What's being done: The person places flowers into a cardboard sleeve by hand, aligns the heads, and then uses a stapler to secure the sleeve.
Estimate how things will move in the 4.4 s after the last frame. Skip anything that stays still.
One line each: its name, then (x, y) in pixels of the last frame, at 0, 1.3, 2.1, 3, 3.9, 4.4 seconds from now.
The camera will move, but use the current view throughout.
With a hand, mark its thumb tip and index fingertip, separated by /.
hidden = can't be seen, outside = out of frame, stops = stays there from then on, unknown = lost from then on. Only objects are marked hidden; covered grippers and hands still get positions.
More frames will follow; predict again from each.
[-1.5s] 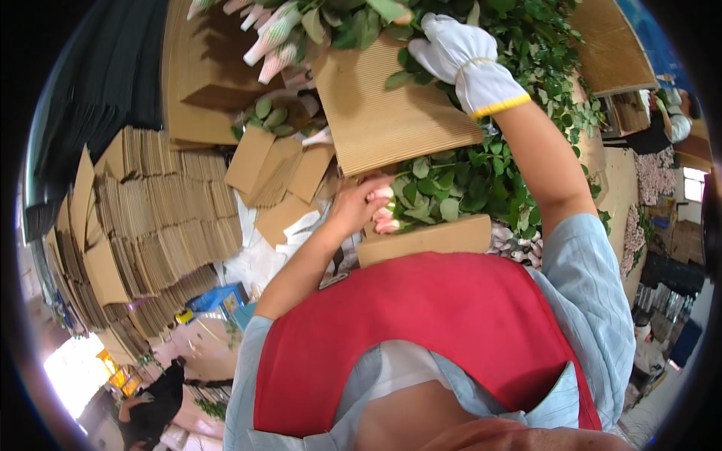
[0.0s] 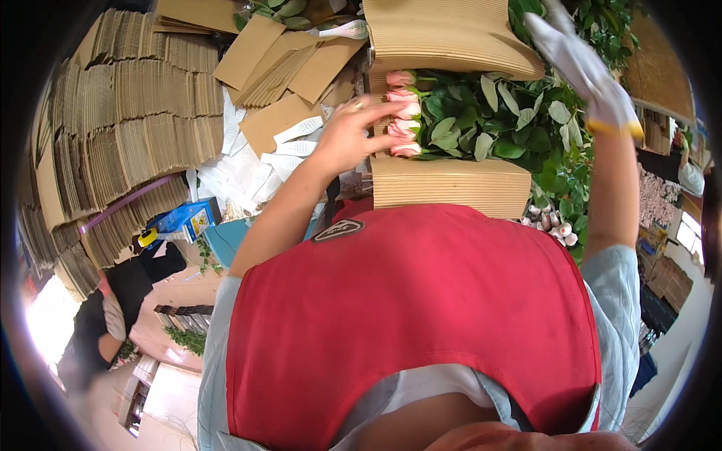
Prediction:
small cardboard divider: (326, 68) (326, 68) (308, 81) (417, 126) (422, 94) (422, 94)
left hand: (392, 141)/(399, 108) (371, 144)/(383, 118) (380, 167)/(394, 150) (376, 148)/(393, 148) (387, 164)/(402, 145) (390, 166)/(402, 151)
right hand: (551, 22)/(552, 9) (422, 151)/(396, 118) (318, 76)/(323, 74) (459, 111)/(475, 119) (560, 103)/(560, 87) (587, 54)/(585, 40)

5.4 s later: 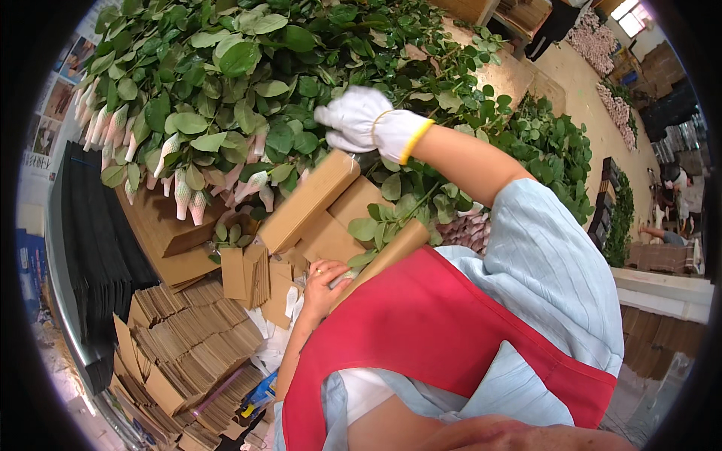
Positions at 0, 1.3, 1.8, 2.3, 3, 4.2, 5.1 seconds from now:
pink rose with leafy stem: (386, 231) (374, 257) hidden hidden hidden hidden hidden
pink rose with leafy stem: (299, 158) (375, 235) (380, 246) (376, 233) (371, 245) hidden hidden
pink rose with leafy stem: hidden (310, 162) (291, 94) (380, 54) (363, 222) stops
pink rose with leafy stem: hidden hidden hidden hidden hidden (129, 65) (150, 70)
left hand: (348, 283)/(345, 268) (349, 283)/(347, 271) (343, 288)/(342, 287) (345, 273)/(328, 251) (353, 285)/(345, 260) (344, 268)/(334, 251) (346, 264)/(336, 247)
right hand: (338, 124)/(338, 122) (366, 122)/(359, 114) (344, 70)/(346, 64) (322, 29)/(327, 36) (394, 194)/(394, 192) (188, 9)/(177, 6) (170, 45)/(187, 50)

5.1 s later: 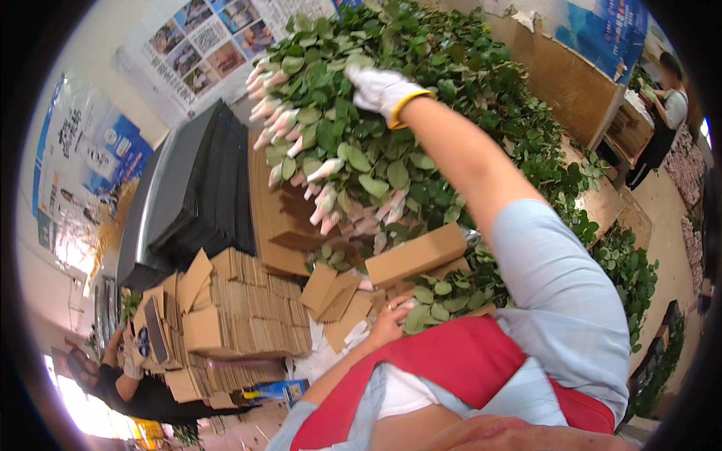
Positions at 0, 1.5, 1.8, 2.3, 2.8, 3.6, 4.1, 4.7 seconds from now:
pink rose with leafy stem: (322, 96) (303, 68) (271, 49) (440, 281) (415, 284) stops
pink rose with leafy stem: hidden hidden hidden hidden (285, 62) (428, 294) (428, 307) (451, 311)
white mesh bud net: hidden hidden hidden hidden hidden (398, 302) (405, 314) (339, 329)
left hand: (414, 325)/(413, 308) (409, 331)/(408, 316) (414, 322)/(405, 300) (420, 318)/(418, 295) (405, 324)/(406, 312) (406, 310)/(400, 296) (409, 311)/(403, 286) (331, 322)/(328, 328)
right hand: (348, 87)/(359, 98) (336, 64)/(336, 57) (320, 27)/(315, 23) (476, 280)/(475, 267) (315, 59)/(316, 55) (449, 292)/(441, 275) (432, 305)/(426, 298) (449, 315)/(429, 300)

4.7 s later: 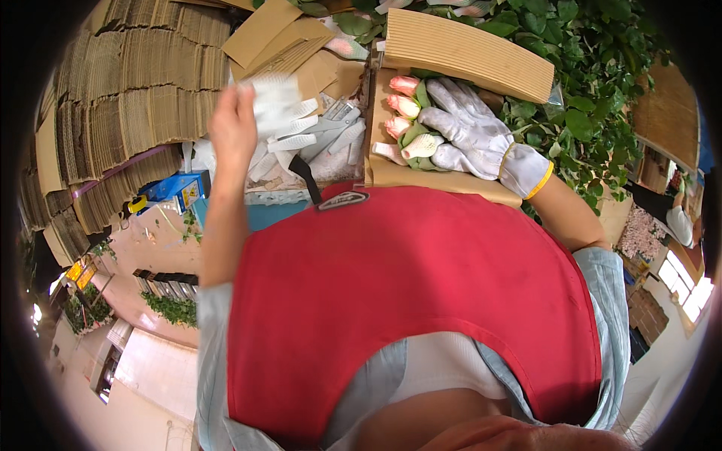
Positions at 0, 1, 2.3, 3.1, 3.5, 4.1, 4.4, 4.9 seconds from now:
corrugated cardboard sleeve: (457, 113) (457, 113) (457, 113) (457, 113) (457, 113) (457, 113) (457, 113) (451, 128)
pink rose with leafy stem: (446, 149) (430, 152) (429, 142) (429, 125) (434, 124) (441, 131) (439, 111) hidden
left hand: (262, 88)/(255, 96) (376, 153)/(394, 119) (395, 117)/(414, 94) (391, 135)/(406, 103) (401, 139)/(412, 106) (401, 134)/(415, 103) (394, 126)/(407, 93) (394, 118)/(399, 97)
right hand: (440, 151)/(426, 115) (441, 151)/(424, 115) (436, 94)/(431, 74) (425, 120)/(426, 111) (427, 155)/(440, 155) (433, 97)/(437, 75) (534, 202)/(540, 169) (429, 141)/(412, 97)

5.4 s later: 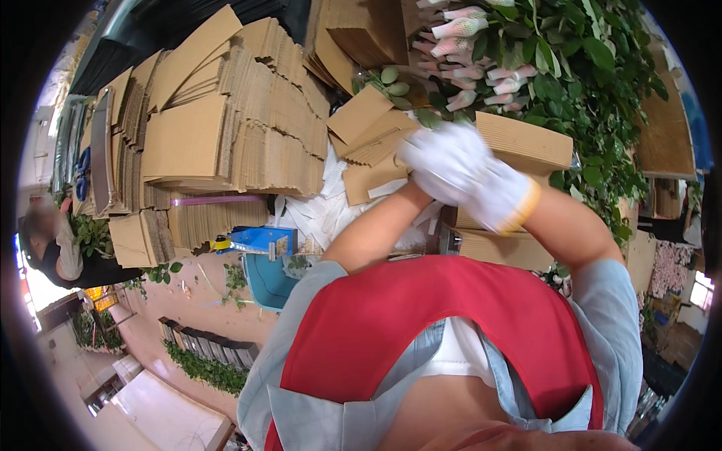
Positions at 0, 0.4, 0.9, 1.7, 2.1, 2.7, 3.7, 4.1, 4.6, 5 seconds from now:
corrugated cardboard sleeve: (508, 186) (503, 214) (496, 197) (512, 202) (513, 195) stops
small cardboard divider: (360, 114) (433, 113) (490, 194) (488, 203) stops
small bunch of pink roses: hidden hidden hidden (535, 133) (576, 120) (524, 208) (612, 212) (552, 218) (559, 198) (550, 202)
white mesh bud nets: hidden hidden hidden hidden (511, 92) (483, 191) (514, 168) (509, 210) (542, 217) (489, 188)
left hand: (473, 158)/(463, 148) (466, 159)/(465, 149) (461, 156)/(446, 155) (473, 182)/(480, 153) (482, 211)/(505, 179) (465, 185)/(479, 178) (514, 178)/(521, 160) (475, 198)/(483, 176) (531, 227)/(554, 214) (469, 214)/(470, 210)
right hand: (418, 160)/(418, 151) (447, 136)/(443, 124) (504, 187)/(512, 201) (579, 157)/(574, 144) (635, 171)/(634, 148) (542, 217)/(541, 180) (668, 219)/(675, 191) (540, 202)/(543, 185) (534, 197)/(541, 175) (555, 211)/(569, 166)

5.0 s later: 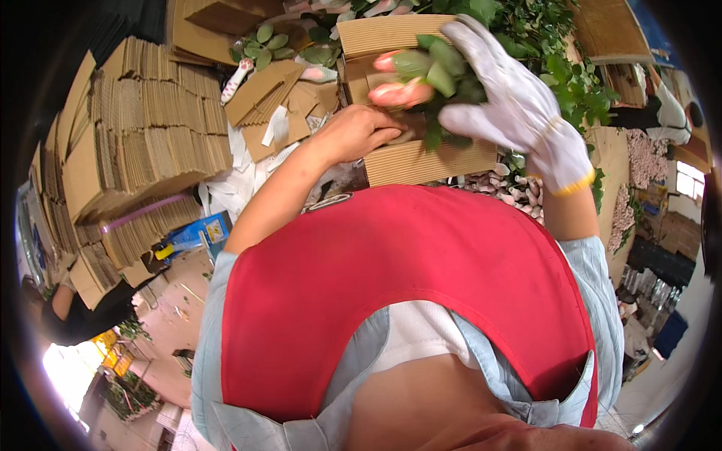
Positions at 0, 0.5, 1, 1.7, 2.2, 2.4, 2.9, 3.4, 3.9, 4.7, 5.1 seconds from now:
small bunch of pink roses: (451, 81) (439, 87) (439, 100) (436, 90) (424, 100) (445, 102) (438, 97) (434, 104) (433, 98) stops
white mesh bud nets: (379, 94) (319, 94) (319, 94) (319, 94) (319, 94) (319, 94) (319, 94) (319, 94) hidden hidden hidden
left hand: (379, 132)/(381, 128) (390, 129)/(393, 101) (395, 141)/(401, 126) (377, 132)/(380, 118) (364, 122)/(365, 113) (374, 120)/(378, 109) (373, 124)/(373, 115) (380, 131)/(382, 101) (367, 119)/(366, 85) (370, 113)/(372, 84) (374, 118)/(375, 86)
right hand: (463, 90)/(458, 33) (444, 93)/(440, 78) (417, 119)/(426, 112) (454, 115)/(438, 108) (494, 82)/(496, 84) (497, 103)/(497, 99) (510, 99)/(511, 90) outside outside (454, 6)/outside outside

